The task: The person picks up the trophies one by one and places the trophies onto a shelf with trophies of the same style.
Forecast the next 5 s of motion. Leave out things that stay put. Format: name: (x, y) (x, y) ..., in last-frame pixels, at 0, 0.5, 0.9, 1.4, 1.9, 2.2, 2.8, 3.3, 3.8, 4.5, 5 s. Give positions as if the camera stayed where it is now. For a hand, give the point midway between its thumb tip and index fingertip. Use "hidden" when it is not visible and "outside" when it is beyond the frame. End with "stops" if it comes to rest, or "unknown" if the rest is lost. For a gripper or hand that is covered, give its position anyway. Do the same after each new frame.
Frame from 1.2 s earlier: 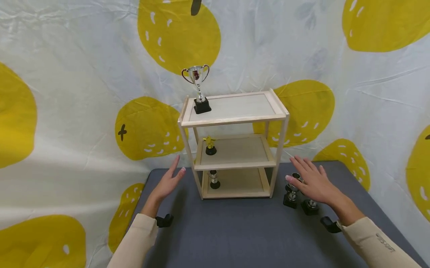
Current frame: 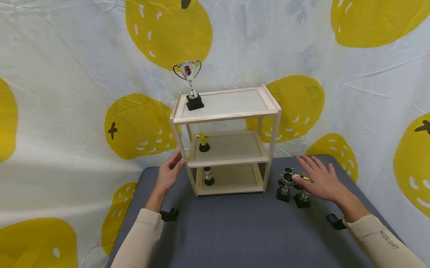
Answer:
right hand: (300, 168) (307, 170) (311, 174) (314, 179) (317, 182) (318, 182) (316, 184) (314, 183) (314, 185) (317, 186) (319, 186)

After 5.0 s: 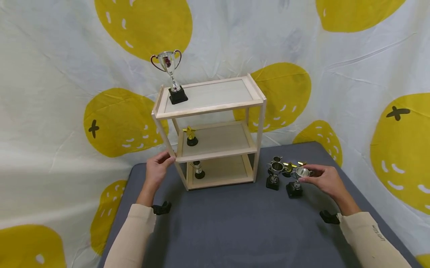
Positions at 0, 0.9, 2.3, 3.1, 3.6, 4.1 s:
silver cup trophy with black base: (298, 181) (299, 181) (293, 183) (287, 182) (284, 181) (280, 180)
right hand: (306, 174) (307, 174) (300, 176) (294, 175) (291, 173) (287, 173)

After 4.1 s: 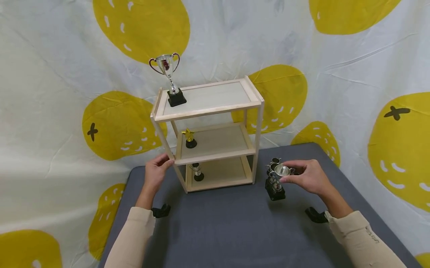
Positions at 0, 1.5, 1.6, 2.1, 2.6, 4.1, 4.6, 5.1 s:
silver cup trophy with black base: (279, 181) (268, 179) (268, 179) (263, 177) (260, 176) (251, 173) (249, 173) (246, 173)
right hand: (286, 174) (274, 170) (273, 170) (269, 169) (265, 168) (255, 165) (252, 164) (250, 163)

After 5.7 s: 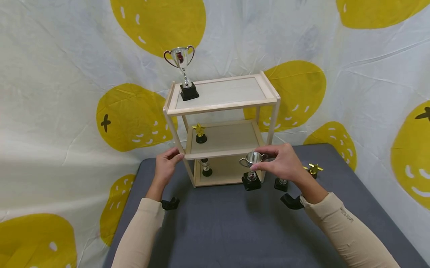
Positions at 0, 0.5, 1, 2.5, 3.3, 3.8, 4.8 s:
silver cup trophy with black base: (253, 171) (250, 170) (247, 169) (236, 167) (229, 166) (227, 164) (224, 158)
right hand: (257, 161) (254, 160) (251, 159) (238, 158) (231, 157) (228, 155) (225, 149)

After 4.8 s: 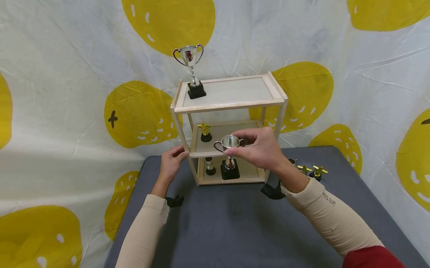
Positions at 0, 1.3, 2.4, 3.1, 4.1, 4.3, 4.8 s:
silver cup trophy with black base: (230, 157) (228, 147) (225, 139) (224, 131) (224, 118) (224, 115) (223, 107)
right hand: (232, 148) (231, 136) (227, 127) (226, 117) (224, 102) (223, 97) (222, 88)

